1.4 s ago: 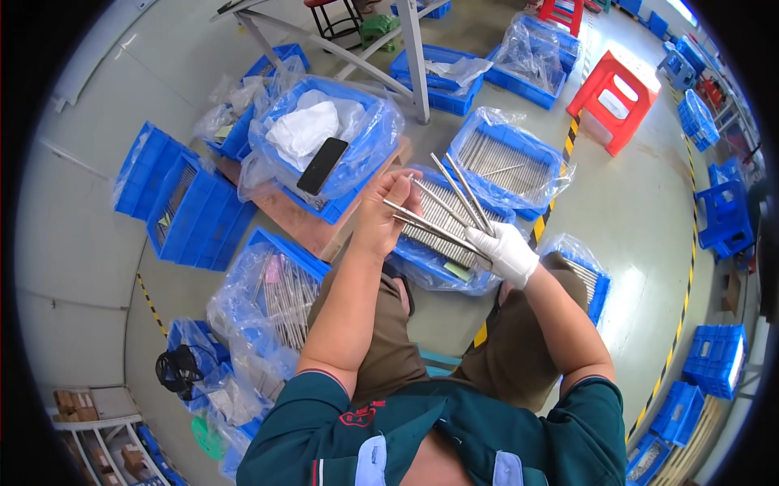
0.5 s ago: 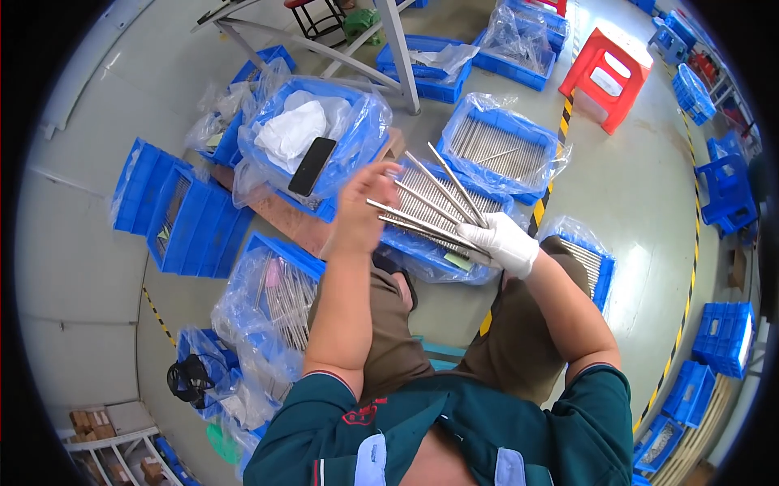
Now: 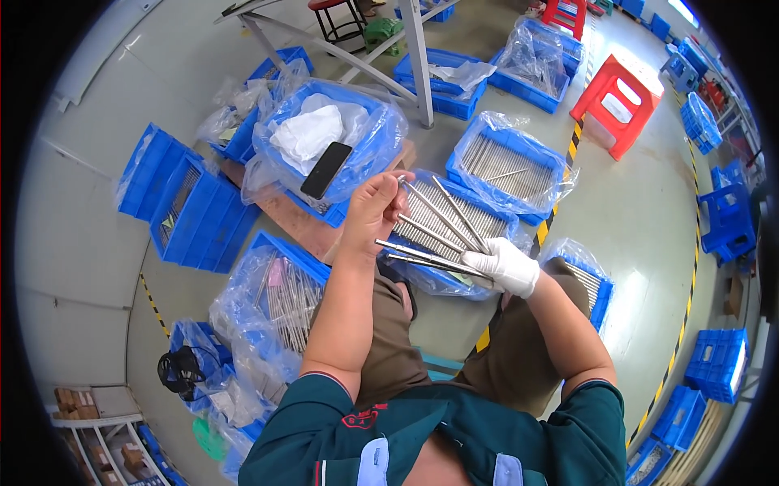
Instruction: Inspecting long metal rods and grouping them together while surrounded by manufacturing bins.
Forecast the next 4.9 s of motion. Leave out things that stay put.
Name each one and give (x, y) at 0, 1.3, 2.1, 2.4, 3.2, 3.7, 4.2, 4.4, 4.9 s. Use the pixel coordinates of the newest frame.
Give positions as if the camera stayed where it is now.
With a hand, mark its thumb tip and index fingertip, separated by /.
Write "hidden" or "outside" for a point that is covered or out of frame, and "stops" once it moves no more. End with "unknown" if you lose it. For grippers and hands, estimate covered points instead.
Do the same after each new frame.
bunch of long steel rods: (442, 236) (452, 218) (458, 213) (455, 212) (490, 191) (507, 181) (489, 207) (446, 240) (424, 252)
small metal ring gauge: (402, 180) (388, 170) (430, 191) (452, 206) hidden hidden hidden hidden hidden
left hand: (391, 177)/(411, 178) (383, 171)/(393, 172) (425, 186)/(436, 188) (453, 204)/(461, 204) (385, 181)/(402, 185) (460, 196)/(484, 190) (440, 183)/(442, 192) (421, 191)/(417, 199) (426, 183)/(422, 191)
right hand: (463, 257)/(471, 272) (473, 236)/(489, 238) (472, 231)/(489, 235) (468, 233)/(484, 236) (497, 214)/(482, 219) (472, 200)/(476, 181) (550, 170)/(525, 178) (490, 234)/(470, 259) (445, 279)/(447, 298)

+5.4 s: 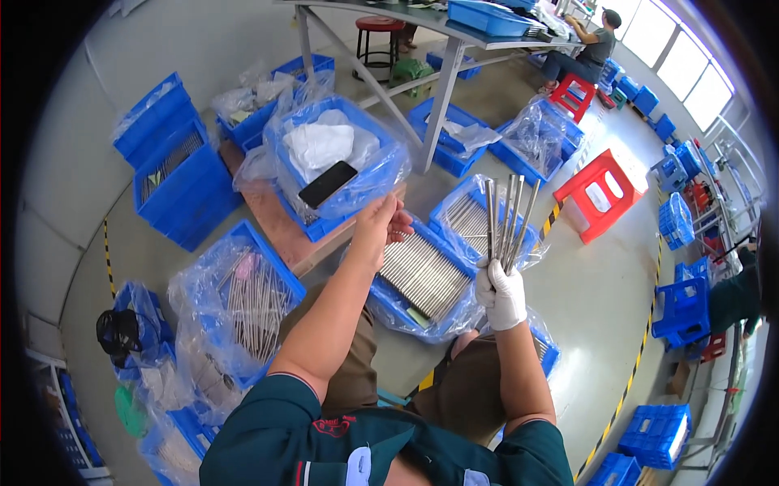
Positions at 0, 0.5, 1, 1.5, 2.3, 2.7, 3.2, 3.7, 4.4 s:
bunch of long steel rods: (506, 228) (474, 234) (462, 237) (452, 234) (453, 244) (450, 248) (440, 256) (432, 262) (428, 266)
small metal ring gauge: (396, 207) (402, 209) (409, 211) (435, 238) (419, 218) (410, 209) (397, 196) (411, 217) (408, 210)
left hand: (392, 195)/(400, 207) (401, 200)/(416, 207) (406, 208)/(420, 211) (436, 240)/(445, 240) (410, 214)/(422, 215) (431, 244)/(440, 233) (392, 196)/(404, 194) (410, 219)/(420, 213) (400, 205)/(414, 210)
right hand: (498, 259)/(483, 263) (480, 266)/(481, 265) (472, 269)/(474, 264) (463, 265)/(466, 264) (469, 268)/(471, 271) (465, 272)/(463, 276) (458, 276)/(454, 280) (452, 277)/(448, 285) (452, 285)/(446, 298)

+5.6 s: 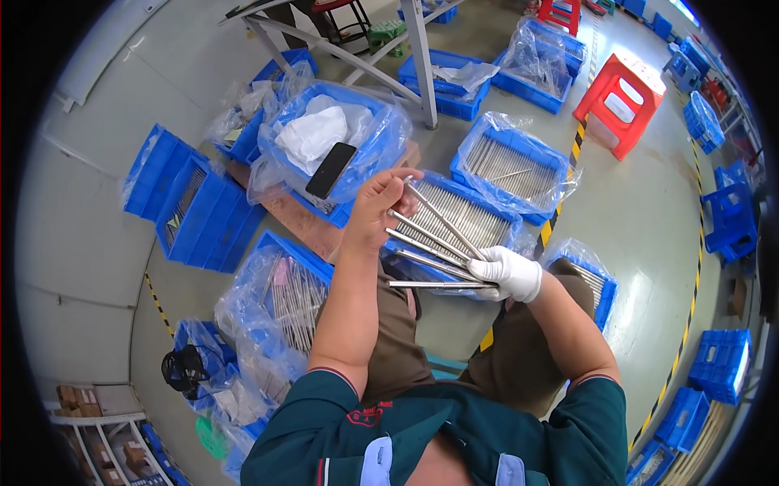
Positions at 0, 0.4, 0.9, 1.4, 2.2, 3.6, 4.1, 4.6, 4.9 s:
bunch of long steel rods: (439, 248) (438, 244) (451, 269) (470, 252) (477, 238) hidden hidden hidden hidden
small metal ring gauge: (407, 181) (447, 207) (373, 166) (369, 173) (364, 172) (381, 157) (381, 151) (381, 150) (385, 159)
bunch of long steel rods: hidden hidden hidden hidden hidden hidden (485, 156) (493, 161) (505, 166)
left hand: (395, 178)/(417, 174) (441, 207)/(454, 205) (357, 159)/(384, 157) (350, 166)/(382, 167) (341, 170)/(376, 167) (365, 150)/(389, 156) (365, 144)/(388, 151) (366, 144)/(388, 151) (369, 152)/(393, 160)
right hand: (470, 264)/(467, 282) (469, 257)/(465, 281) (455, 287)/(447, 290) (464, 262)/(460, 260) (471, 251)/(477, 247) (507, 177)/(511, 179) (476, 158)/(489, 156) (492, 168)/(496, 172) (503, 164)/(502, 169)

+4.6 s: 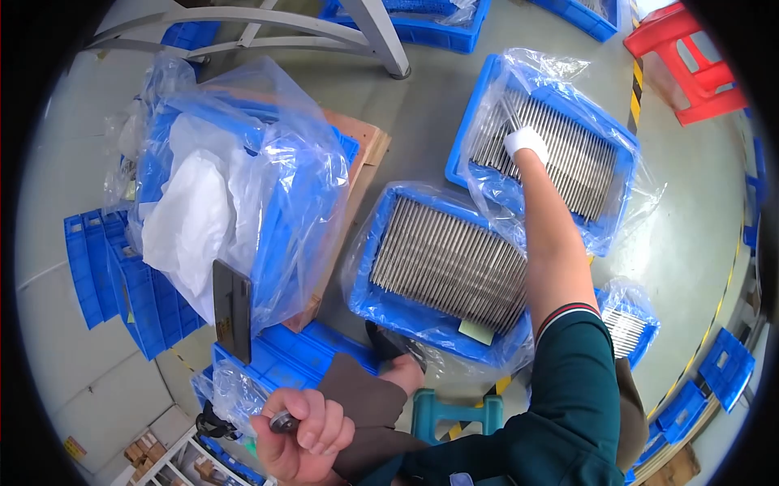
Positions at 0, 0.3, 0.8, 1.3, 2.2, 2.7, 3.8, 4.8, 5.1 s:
small metal ring gauge: (284, 423) (302, 457) (355, 446) (390, 461) (323, 458) outside outside outside outside
bunch of long steel rods: (514, 124) (541, 149) (562, 407) outside outside outside outside outside outside
left hand: (247, 414)/(296, 412) (265, 452)/(318, 448) (330, 446)/(364, 439) (359, 446)/(392, 470) (296, 453)/(333, 461) outside outside outside outside
right hand: (512, 138)/(519, 140) (537, 145)/(536, 154) (549, 409)/(533, 400) outside outside outside outside outside outside

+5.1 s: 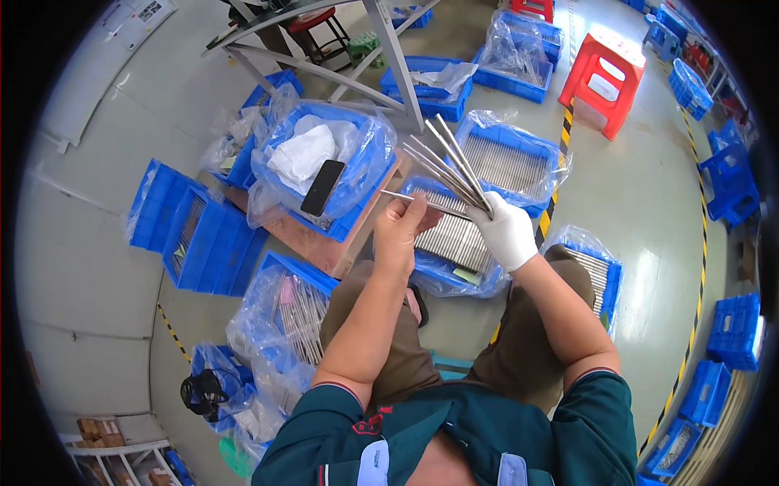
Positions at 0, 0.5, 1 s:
small metal ring gauge: (420, 200) (383, 184) (393, 194)
bunch of long steel rods: (449, 174) (439, 198) (436, 204)
left hand: (421, 199)/(427, 198) (372, 182)/(388, 182) (389, 193)/(402, 189)
right hand: (471, 210)/(478, 205) (466, 226)/(467, 226) (464, 229)/(465, 230)

